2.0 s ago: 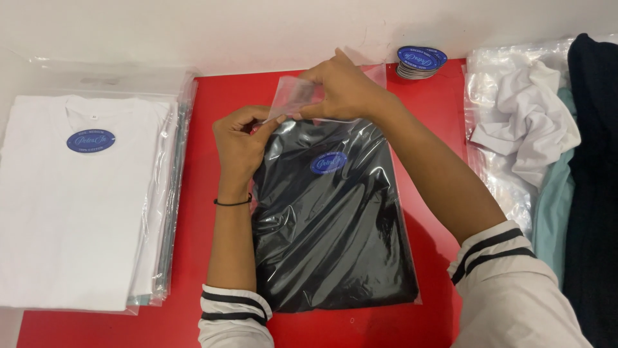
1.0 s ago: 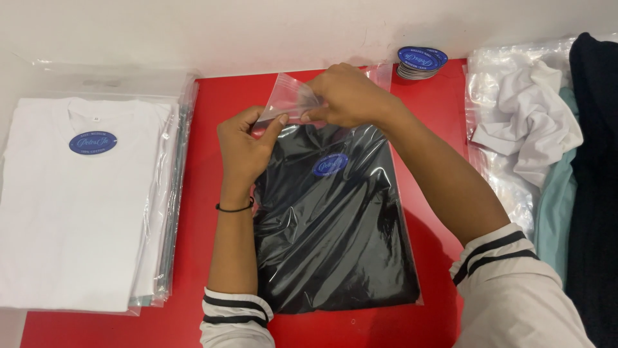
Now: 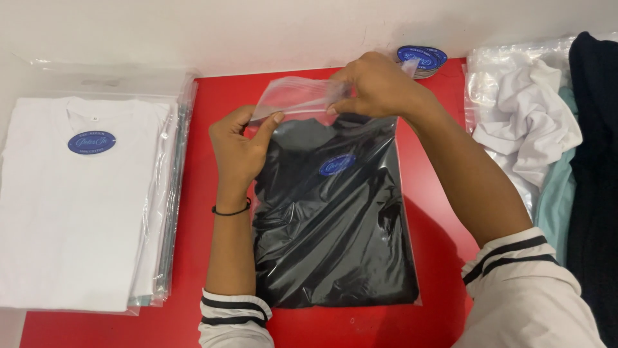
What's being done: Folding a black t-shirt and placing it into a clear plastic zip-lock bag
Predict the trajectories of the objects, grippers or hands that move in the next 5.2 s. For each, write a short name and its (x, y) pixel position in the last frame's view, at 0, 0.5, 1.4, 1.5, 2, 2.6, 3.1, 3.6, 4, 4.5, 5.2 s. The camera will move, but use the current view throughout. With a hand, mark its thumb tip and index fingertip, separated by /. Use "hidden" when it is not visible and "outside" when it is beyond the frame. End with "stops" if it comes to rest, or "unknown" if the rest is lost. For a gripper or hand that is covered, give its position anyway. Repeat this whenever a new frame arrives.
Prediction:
black t-shirt in clear zip-lock bag: (334, 199) (316, 172) (324, 156) (325, 154) (329, 155) (331, 160) (325, 159) (314, 160) (315, 163) (314, 162) (319, 164)
left hand: (280, 114)/(278, 116) (228, 103)/(228, 110) (228, 83)/(226, 99) (239, 88)/(219, 122) (227, 83)/(232, 99) (223, 82)/(225, 106) (216, 79)/(223, 98) (199, 80)/(206, 89) (198, 82)/(207, 94) (224, 95)/(214, 84) (319, 103)/(296, 102)
right hand: (327, 113)/(331, 115) (376, 73)/(382, 63) (400, 80)/(391, 74) (395, 21)/(411, 29) (391, 55)/(396, 65) (397, 60)/(404, 66) (392, 55)/(394, 58) (398, 83)/(404, 80) (394, 81)/(402, 72) (393, 89)/(389, 66) (383, 109)/(383, 101)

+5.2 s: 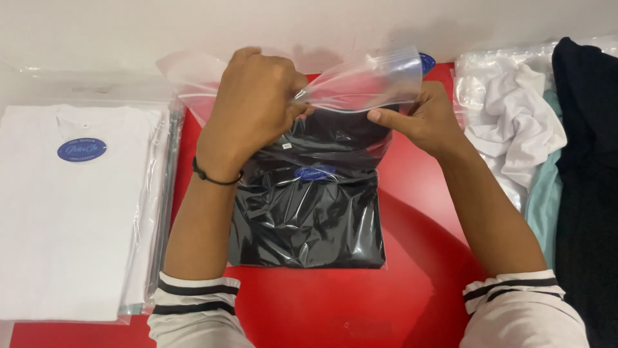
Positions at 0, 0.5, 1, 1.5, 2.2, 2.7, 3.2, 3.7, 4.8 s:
left hand: (307, 110)/(284, 110) (295, 123)/(272, 127) (296, 112)/(288, 116) (295, 116)/(270, 118) (312, 99)/(291, 109) (322, 98)/(306, 108) (325, 79)/(317, 57) (298, 121)/(290, 96) (300, 122)/(279, 91)
right hand: (370, 115)/(370, 108) (364, 115)/(366, 104) (364, 110)/(367, 107) (364, 111)/(363, 106) (360, 112)/(362, 100) (356, 108)/(361, 88) (364, 104)/(411, 65) (308, 175)/(320, 132) (319, 165)/(324, 137)

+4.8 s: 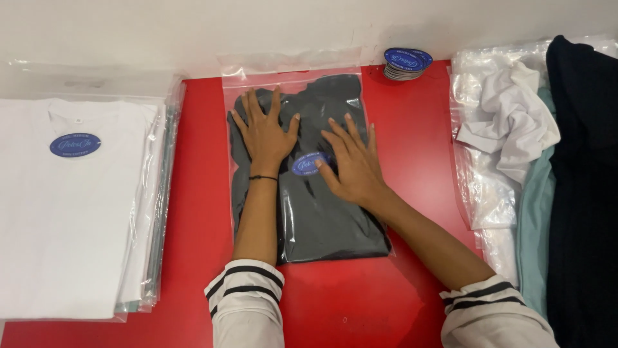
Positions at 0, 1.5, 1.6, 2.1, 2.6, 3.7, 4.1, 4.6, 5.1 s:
black t-shirt in clear zip-lock bag: (303, 162) (307, 163) (306, 162) (297, 185) (290, 200) (291, 205) stops
left hand: (298, 118)/(277, 86) (292, 117)/(281, 98) (292, 117)/(278, 96) (281, 134)/(258, 98) (291, 149)/(283, 112) (293, 149)/(288, 117) (293, 149)/(290, 119) (293, 148)/(290, 120) (293, 152)/(293, 125)
right hand: (318, 161)/(323, 133) (309, 115)/(321, 87) (308, 115)/(320, 88) (339, 115)/(345, 97) (366, 115)/(367, 110) (354, 144)/(359, 138) stops

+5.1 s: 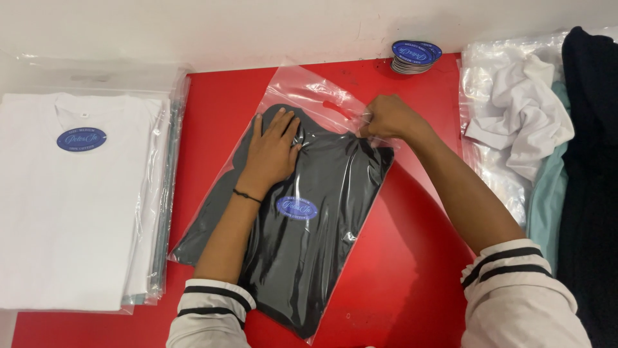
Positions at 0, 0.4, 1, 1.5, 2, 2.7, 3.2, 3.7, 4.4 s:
left hand: (298, 148)/(298, 120) (350, 150)/(351, 130) (350, 152)/(355, 131) (348, 153)/(356, 133) (349, 153)/(353, 131) (351, 153)/(356, 133) (350, 153)/(362, 134) (350, 154)/(353, 128) (353, 154)/(356, 129)
right hand: (362, 138)/(364, 134) (359, 136)/(364, 133) (361, 142)/(366, 136) (362, 143)/(369, 136) (358, 138)/(370, 134) (371, 139)/(372, 127) (371, 142)/(374, 117) (371, 138)/(372, 121) (366, 139)/(370, 123)

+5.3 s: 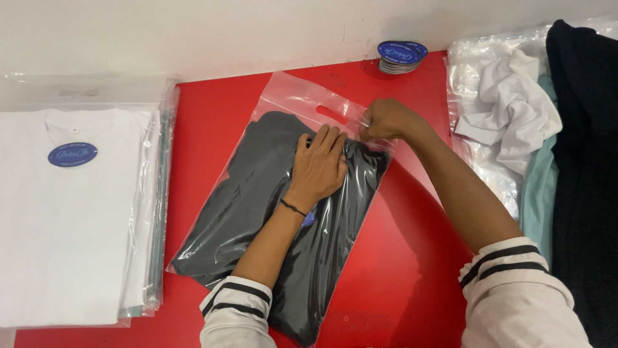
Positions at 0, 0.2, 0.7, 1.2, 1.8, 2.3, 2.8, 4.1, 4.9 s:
black t-shirt in clear zip-lock bag: (294, 209) (293, 209) (295, 207) (301, 200) (302, 200) (302, 197) (302, 195) (307, 191) (305, 190)
left hand: (343, 155)/(346, 135) (343, 155)/(346, 136) (335, 135)/(353, 89) (337, 116)/(335, 113) (337, 129)/(334, 126) (334, 122)/(332, 115) (325, 119)/(324, 114) (289, 97)/(279, 99) (255, 160)/(225, 162)
right hand: (364, 137)/(365, 135) (364, 137)/(367, 132) (359, 139)/(367, 124) (357, 120)/(356, 114) (356, 130)/(352, 118) (363, 126)/(363, 114) (378, 125)/(379, 112) (384, 110)/(383, 105) (388, 155)/(403, 174)

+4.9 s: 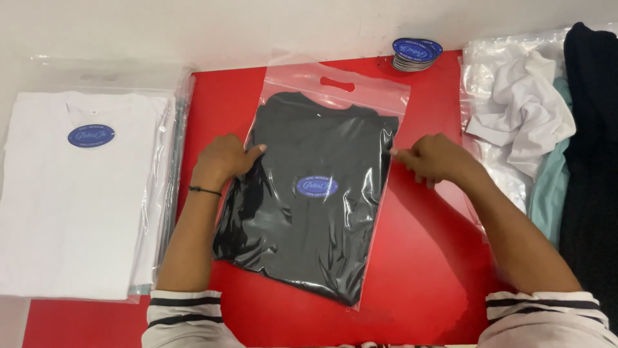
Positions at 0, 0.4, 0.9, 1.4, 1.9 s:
black t-shirt in clear zip-lock bag: (314, 184) (300, 178) (138, 166) (69, 181) (68, 174)
left hand: (266, 152)/(236, 153) (256, 146)/(230, 145) (66, 119)/(9, 124) (74, 157)/(31, 149) (75, 155)/(27, 146)
right hand: (398, 153)/(412, 173) (362, 167)/(367, 169) (231, 143)/(244, 146) (173, 204)/(148, 169) (168, 216)/(142, 171)

